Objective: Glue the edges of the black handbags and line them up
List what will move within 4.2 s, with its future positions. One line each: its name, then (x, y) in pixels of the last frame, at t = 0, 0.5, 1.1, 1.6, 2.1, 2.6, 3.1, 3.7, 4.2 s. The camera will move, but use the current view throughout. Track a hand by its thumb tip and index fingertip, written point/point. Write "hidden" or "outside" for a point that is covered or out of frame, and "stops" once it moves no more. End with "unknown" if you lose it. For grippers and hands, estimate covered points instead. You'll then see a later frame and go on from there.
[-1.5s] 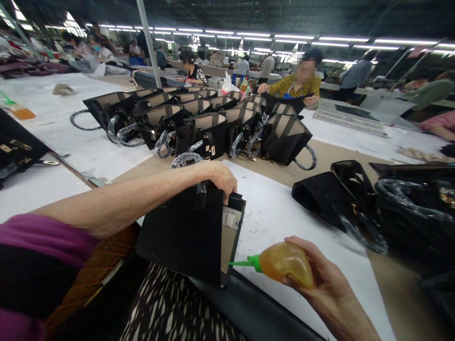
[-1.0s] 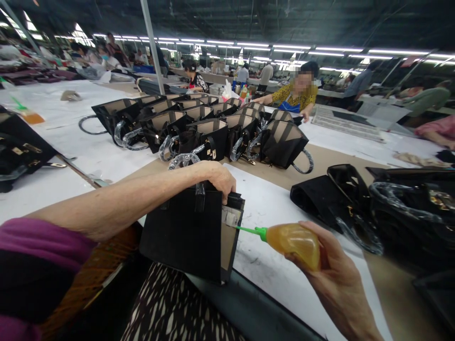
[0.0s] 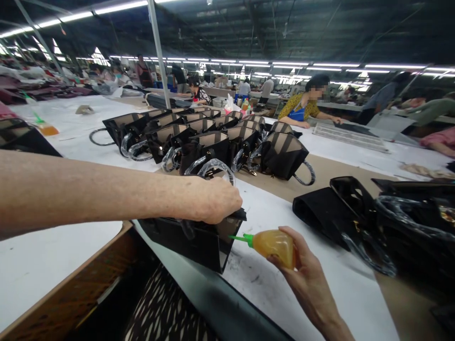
glue squeeze bottle with green nozzle: (273, 246) (272, 257) (269, 260) (270, 250) (262, 250) (261, 256) (260, 274) (263, 300) (261, 310)
black handbag with tan side panels: (196, 232) (189, 259) (179, 283) (183, 268) (180, 269) (179, 272) stops
left hand: (217, 216)/(224, 214) (219, 225)/(218, 218) (201, 247)/(213, 230) (198, 236)/(214, 220) (192, 247)/(207, 228) (192, 247)/(204, 233) (193, 247)/(205, 233) (196, 243)/(206, 231) (197, 243)/(206, 232)
right hand: (270, 253)/(278, 231) (269, 262)/(275, 241) (270, 265)/(274, 246) (271, 250)/(275, 236) (263, 251)/(268, 238) (261, 256)/(265, 243) (259, 273)/(262, 257) (262, 300)/(265, 276) (260, 313)/(261, 285)

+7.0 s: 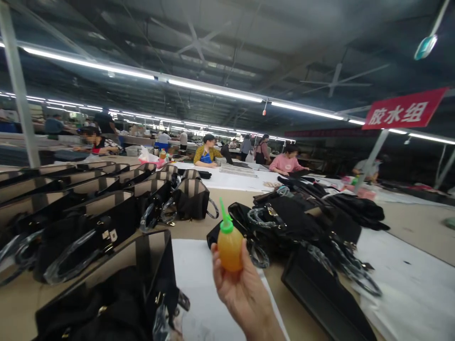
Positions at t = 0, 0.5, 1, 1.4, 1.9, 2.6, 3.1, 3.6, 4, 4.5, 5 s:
glue squeeze bottle with green nozzle: (230, 247) (174, 227) (174, 228) (173, 229) (172, 244) (174, 241) (169, 243) (167, 242) (167, 241) (180, 251) (198, 274)
black handbag with tan side panels: (117, 298) (117, 298) (107, 332) outside outside outside outside outside outside outside outside
right hand: (239, 242)/(221, 243) (195, 217)/(163, 228) (186, 220)/(165, 229) (187, 217)/(166, 225) (183, 231)/(163, 239) (183, 231)/(165, 236) (176, 231)/(161, 237) (174, 228)/(159, 236) (174, 229)/(162, 234) (185, 238)/(180, 240) (190, 277)/(206, 249)

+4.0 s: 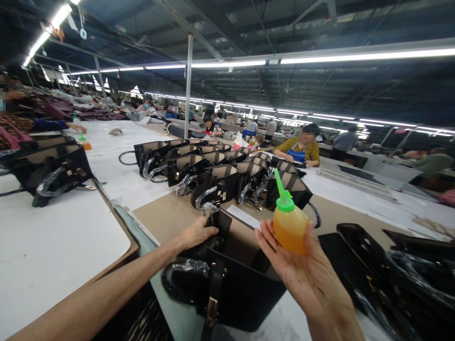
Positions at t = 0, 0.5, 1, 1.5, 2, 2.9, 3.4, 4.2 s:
glue squeeze bottle with green nozzle: (290, 227) (313, 247) (325, 283) (295, 271) (293, 270) (291, 279) (289, 281) (281, 310)
black handbag with tan side panels: (231, 275) (225, 265) (190, 278) (189, 283) (189, 282) (190, 285) stops
left hand: (219, 231)/(216, 235) (236, 205)/(229, 208) (227, 242)/(226, 234) (226, 248)/(225, 240) (226, 248)/(226, 243) stops
right hand: (304, 220)/(280, 217) (333, 240)/(305, 234) (323, 281)/(332, 261) (293, 276)/(305, 255) (291, 275)/(302, 255) (290, 283)/(301, 264) (287, 284)/(297, 267) (279, 317)/(287, 290)

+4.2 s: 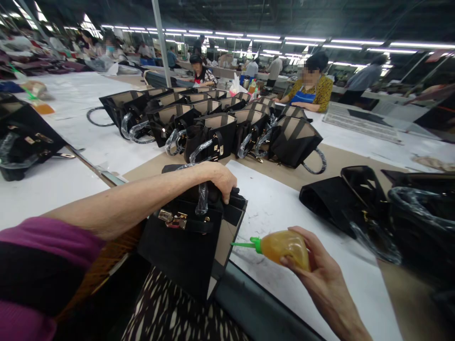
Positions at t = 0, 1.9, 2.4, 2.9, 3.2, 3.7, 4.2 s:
glue squeeze bottle with green nozzle: (284, 249) (300, 257) (281, 224) (266, 209) (265, 213) (263, 219) (264, 226)
black handbag with tan side panels: (191, 239) (186, 204) (193, 198) (188, 209) (186, 216) (190, 220) (191, 225)
left hand: (227, 204)/(227, 197) (224, 177)/(222, 174) (220, 185)/(221, 181) (217, 196)/(221, 187) (207, 204)/(220, 189) (200, 215)/(214, 203) (196, 217)/(209, 214)
right hand: (282, 256)/(290, 232) (308, 252)/(294, 238) (284, 223)/(288, 211) (264, 209)/(273, 197) (263, 214)/(270, 202) (262, 220)/(267, 209) (264, 223)/(266, 216)

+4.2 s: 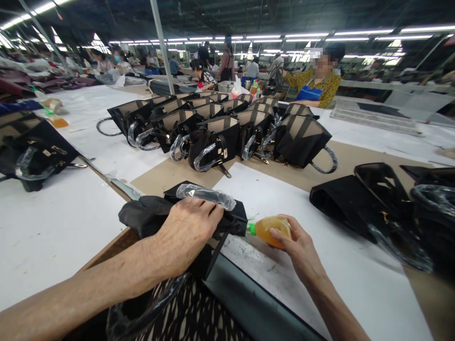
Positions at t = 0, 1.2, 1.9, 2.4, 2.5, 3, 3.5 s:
glue squeeze bottle with green nozzle: (272, 231) (271, 231) (267, 252) (268, 268) (268, 271) (270, 268) (273, 277)
right hand: (272, 228)/(274, 220) (268, 232)/(276, 221) (269, 250)/(270, 237) (269, 268)/(268, 251) (270, 269)/(269, 252) (273, 261)/(265, 255) (275, 270)/(278, 257)

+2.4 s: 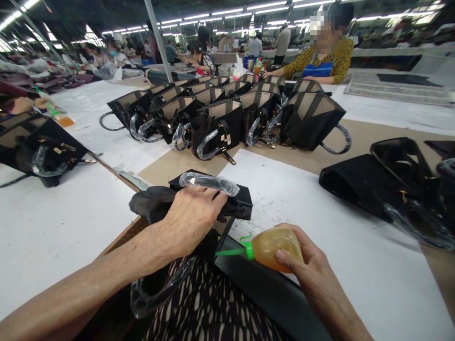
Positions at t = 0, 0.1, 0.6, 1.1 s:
glue squeeze bottle with green nozzle: (276, 248) (276, 250) (277, 248) (281, 256)
right hand: (277, 248)/(275, 232) (277, 248)/(276, 233) (280, 242)/(272, 236) (283, 249)/(285, 238)

